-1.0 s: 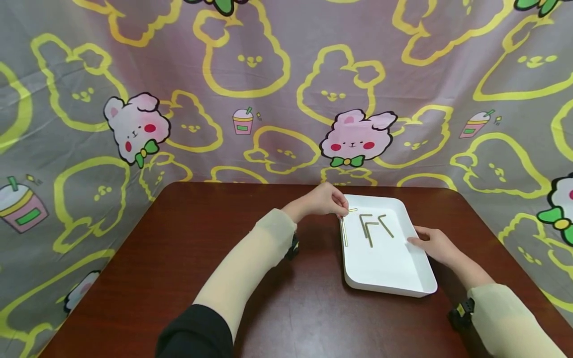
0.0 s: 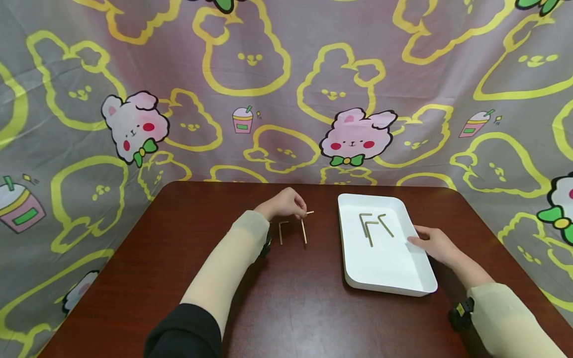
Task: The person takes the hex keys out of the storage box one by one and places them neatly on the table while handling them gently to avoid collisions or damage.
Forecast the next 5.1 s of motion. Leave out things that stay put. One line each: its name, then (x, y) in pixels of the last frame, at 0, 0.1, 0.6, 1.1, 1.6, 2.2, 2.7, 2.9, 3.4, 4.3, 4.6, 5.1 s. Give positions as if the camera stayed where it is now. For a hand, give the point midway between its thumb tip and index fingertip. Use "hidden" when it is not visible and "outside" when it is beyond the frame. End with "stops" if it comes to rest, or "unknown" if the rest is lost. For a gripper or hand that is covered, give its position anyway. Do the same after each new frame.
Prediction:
left hand: (304, 216) (301, 217) (299, 222) (298, 224) (298, 224) (300, 223) (340, 202) (357, 200) (378, 204) (370, 212) (372, 216) (369, 219)

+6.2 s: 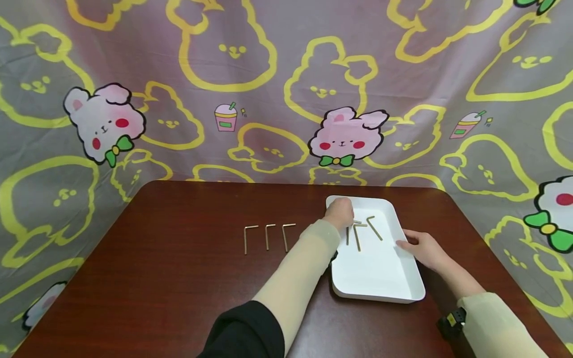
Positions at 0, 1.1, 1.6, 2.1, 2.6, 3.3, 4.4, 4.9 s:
brass hex key: (347, 233) (351, 233) (354, 230) (335, 221) (295, 228) (257, 261) (239, 276) (239, 276)
left hand: (350, 218) (350, 218) (359, 218) (341, 209) (301, 215) (261, 247) (243, 263) (243, 263)

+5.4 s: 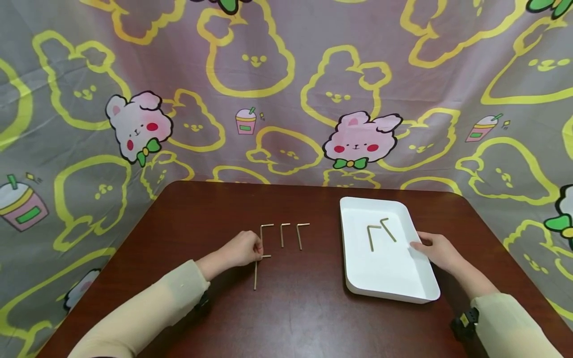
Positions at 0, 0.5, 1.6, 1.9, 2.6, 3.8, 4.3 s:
left hand: (259, 257) (274, 238) (365, 222) (380, 218) (381, 226) (371, 233) (373, 230)

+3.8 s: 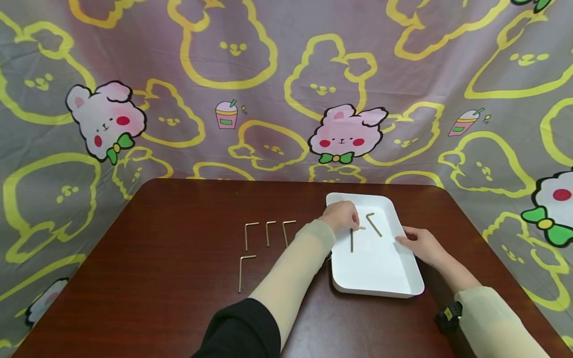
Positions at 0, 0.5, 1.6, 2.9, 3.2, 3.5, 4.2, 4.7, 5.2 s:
brass hex key: (352, 238) (353, 236) (357, 230) (307, 237) (288, 241) (278, 248) (265, 266) stops
left hand: (357, 228) (359, 225) (364, 218) (315, 224) (296, 227) (285, 234) (272, 253) stops

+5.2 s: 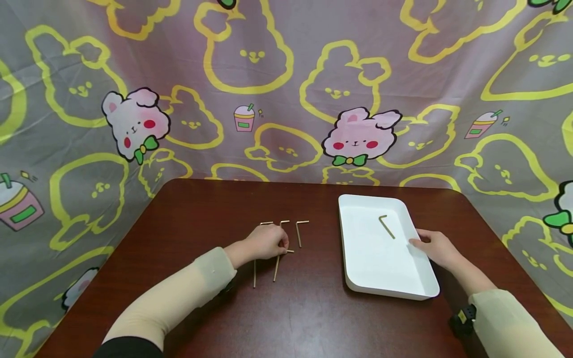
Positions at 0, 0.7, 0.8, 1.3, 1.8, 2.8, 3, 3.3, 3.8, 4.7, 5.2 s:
brass hex key: (385, 226) (385, 226) (385, 226) (385, 226) (385, 226) (389, 230) (385, 234) (378, 239) (376, 238) (380, 241) (381, 240)
left hand: (284, 253) (301, 237) (307, 234) (349, 217) (378, 215) (389, 232) (384, 234) (377, 236) stops

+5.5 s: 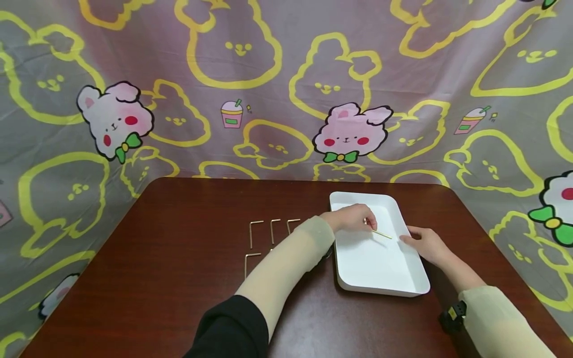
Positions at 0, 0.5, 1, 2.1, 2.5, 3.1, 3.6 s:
brass hex key: (379, 233) (384, 235) (375, 238) (314, 246) (302, 272) (299, 274) (293, 269)
left hand: (373, 231) (377, 234) (367, 236) (309, 244) (297, 269) (295, 271) (292, 266)

